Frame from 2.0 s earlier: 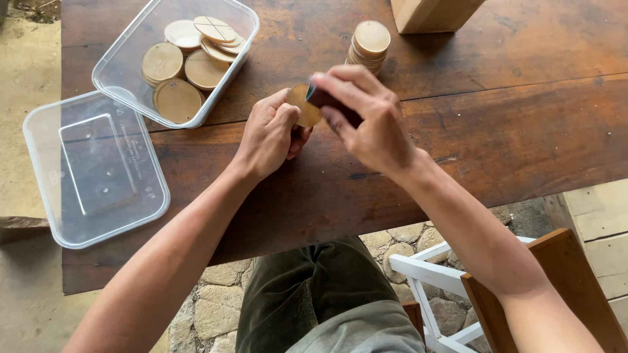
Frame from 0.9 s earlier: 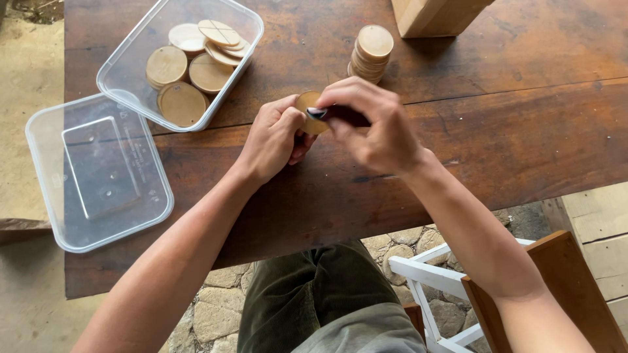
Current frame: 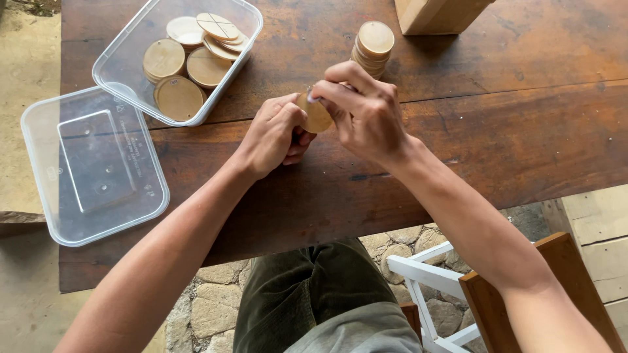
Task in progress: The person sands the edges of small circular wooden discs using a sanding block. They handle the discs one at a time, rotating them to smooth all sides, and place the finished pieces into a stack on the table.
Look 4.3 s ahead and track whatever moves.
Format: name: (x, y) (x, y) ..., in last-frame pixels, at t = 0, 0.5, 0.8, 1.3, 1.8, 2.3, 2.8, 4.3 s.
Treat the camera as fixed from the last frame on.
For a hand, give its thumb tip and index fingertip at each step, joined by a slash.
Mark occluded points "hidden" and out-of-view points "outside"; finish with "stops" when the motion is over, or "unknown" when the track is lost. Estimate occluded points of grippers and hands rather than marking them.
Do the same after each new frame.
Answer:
folded dark sandpaper block: (322, 98) (319, 102) (331, 99) (331, 97) (330, 96) (314, 118) (316, 114) (317, 93)
round wooden disc: (313, 112) (313, 112) (310, 106) (308, 103) (303, 94) (300, 86) (300, 95) (310, 102)
left hand: (304, 119)/(305, 127) (305, 115)/(307, 125) (302, 110)/(311, 116) (302, 110)/(303, 117) (302, 105)/(307, 115) (295, 98)/(303, 111) (295, 106)/(300, 121) (301, 113)/(308, 121)
right hand: (317, 95)/(315, 90) (319, 95)/(312, 99) (333, 89)/(323, 97) (337, 83)/(328, 92) (324, 89)/(316, 87) (319, 108)/(308, 112) (306, 108)/(309, 102) (303, 101)/(309, 88)

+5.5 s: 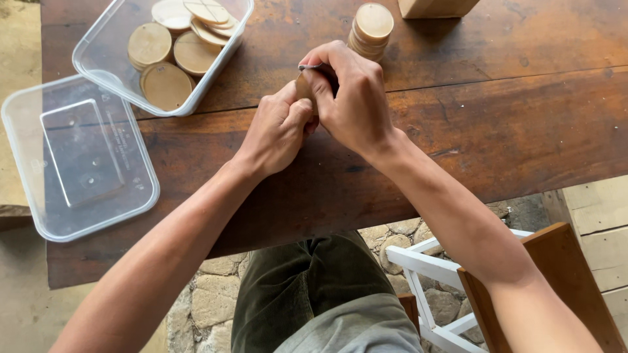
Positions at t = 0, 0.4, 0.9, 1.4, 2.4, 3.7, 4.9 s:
folded dark sandpaper block: (321, 73) (345, 52) (343, 80) (323, 94) hidden (317, 98) (316, 72)
round wooden disc: (310, 92) (311, 87) (301, 83) (304, 94) (301, 87) (303, 93) (303, 93)
left hand: (305, 109)/(307, 123) (304, 100)/(305, 107) (293, 93)/(290, 103) (294, 102)/(299, 108) (294, 98)/(292, 104) (294, 99)/(291, 116) (293, 102)/(292, 115)
right hand: (309, 69)/(310, 67) (326, 52)/(332, 49) (324, 75)/(319, 69) (313, 79)/(315, 82) (318, 78)/(318, 93) (312, 93)/(307, 91) (321, 71)/(310, 70)

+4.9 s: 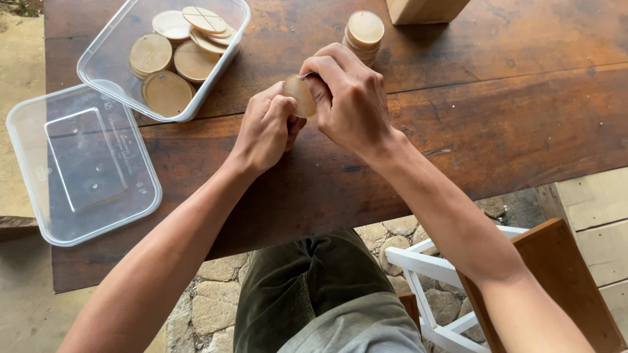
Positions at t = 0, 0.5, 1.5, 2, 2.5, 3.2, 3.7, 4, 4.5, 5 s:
folded dark sandpaper block: (312, 76) (307, 110) (319, 104) (319, 89) (320, 81) (314, 92) (316, 94) (307, 117) (351, 78) (420, 66)
round wooden disc: (300, 96) (296, 84) (294, 71) (288, 79) (301, 89) (303, 97) (293, 88) (296, 87) (293, 83) (385, 59)
left hand: (291, 105)/(290, 118) (287, 95)/(295, 109) (295, 91)/(309, 109) (292, 91)/(303, 110) (301, 108)/(310, 124) (303, 108)/(307, 127) (289, 99)/(294, 111) (290, 97)/(291, 110) (283, 95)/(276, 108) (297, 76)/(301, 100)
right hand: (317, 75)/(307, 75) (305, 103)/(299, 107) (304, 95)/(303, 91) (306, 81)/(305, 76) (311, 72)/(306, 70) (294, 83)/(296, 80) (309, 85)/(308, 97) (305, 107)/(298, 106) (307, 102)/(322, 39) (369, 83)/(395, 43)

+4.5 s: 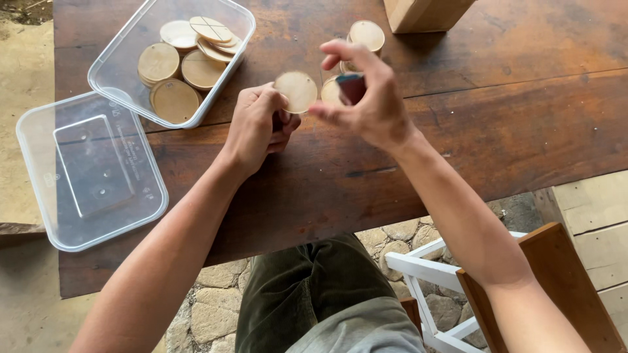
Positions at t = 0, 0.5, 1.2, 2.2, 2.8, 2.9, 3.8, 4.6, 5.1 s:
folded dark sandpaper block: (351, 87) (418, 75) (373, 92) (358, 122) (358, 121) (359, 121) (374, 111) (341, 112) (334, 109)
round wooden disc: (295, 92) (384, 69) (348, 90) stops
round wooden disc: (175, 101) (175, 101) (175, 101) (175, 101) (175, 101) (175, 101) (327, 102) (320, 105) (314, 102)
left hand: (285, 104)/(278, 116) (299, 85)/(302, 109) (333, 108)/(330, 82) (185, 104)/(151, 85) (194, 107)/(164, 90) (191, 100)/(162, 88) (326, 107)/(324, 112) (314, 113)/(315, 132) (304, 109)/(303, 123)
right hand: (309, 111)/(323, 50) (368, 91)/(393, 54) (339, 110)/(358, 73) (340, 122)/(354, 121) (341, 122)/(354, 121) (341, 121)/(355, 121) (336, 104)/(337, 117) (331, 112)/(327, 100) (331, 104)/(323, 105)

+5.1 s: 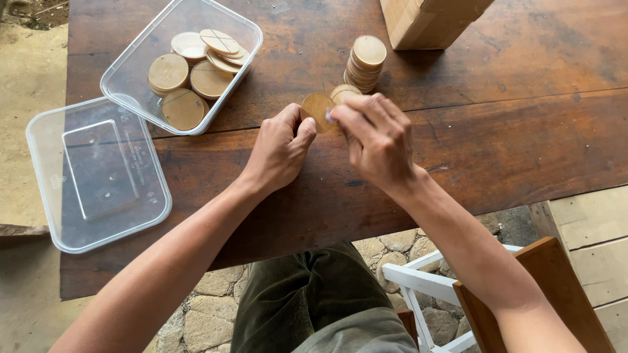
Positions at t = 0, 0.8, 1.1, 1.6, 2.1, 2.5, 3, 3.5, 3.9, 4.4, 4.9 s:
folded dark sandpaper block: (339, 120) (344, 111) (342, 115) (329, 141) (328, 143) (337, 125) (357, 115) (369, 110) (373, 122) (329, 135) (345, 133)
round wooden disc: (319, 113) (324, 124) (325, 129) (321, 123) (315, 127) (317, 130) (326, 143) (321, 130) (314, 131) (310, 130) (306, 97)
left hand: (309, 119)/(308, 132) (312, 128)/(311, 138) (314, 131)/(311, 140) (308, 125)/(308, 136) (302, 122)/(302, 134) (302, 124)/(304, 136) (310, 132)/(310, 145) (306, 125)/(308, 144) (299, 123)/(306, 141) (295, 121)/(305, 128) (295, 105)/(306, 122)
right hand: (337, 115)/(328, 116) (343, 111)/(340, 105) (335, 117)/(330, 113) (328, 135)/(322, 139) (330, 142)/(320, 141) (337, 122)/(328, 121) (331, 127)/(319, 129) (348, 110)/(335, 114) (344, 125)/(332, 121) (328, 143)/(320, 138) (334, 128)/(327, 116)

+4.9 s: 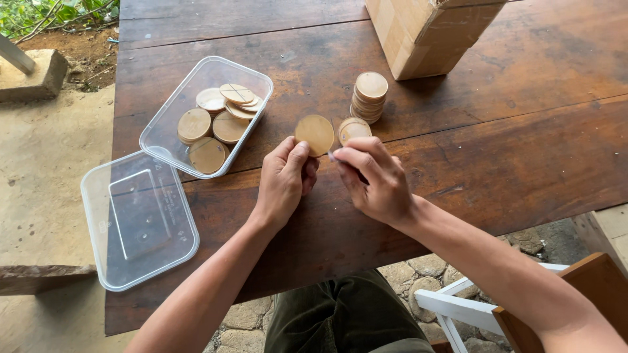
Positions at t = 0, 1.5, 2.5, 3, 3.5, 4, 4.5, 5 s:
folded dark sandpaper block: (350, 167) (326, 162) (335, 146) (334, 146) (330, 163) (328, 155) stops
left hand: (304, 144)/(316, 157) (306, 149)/(311, 168) (314, 158)/(320, 171) (314, 157)/(319, 170) stops
right hand: (339, 163)/(332, 153) (332, 168)/(314, 153) (346, 155)/(327, 139) (344, 153)/(325, 138) (335, 170)/(316, 156) (338, 163)/(318, 147) stops

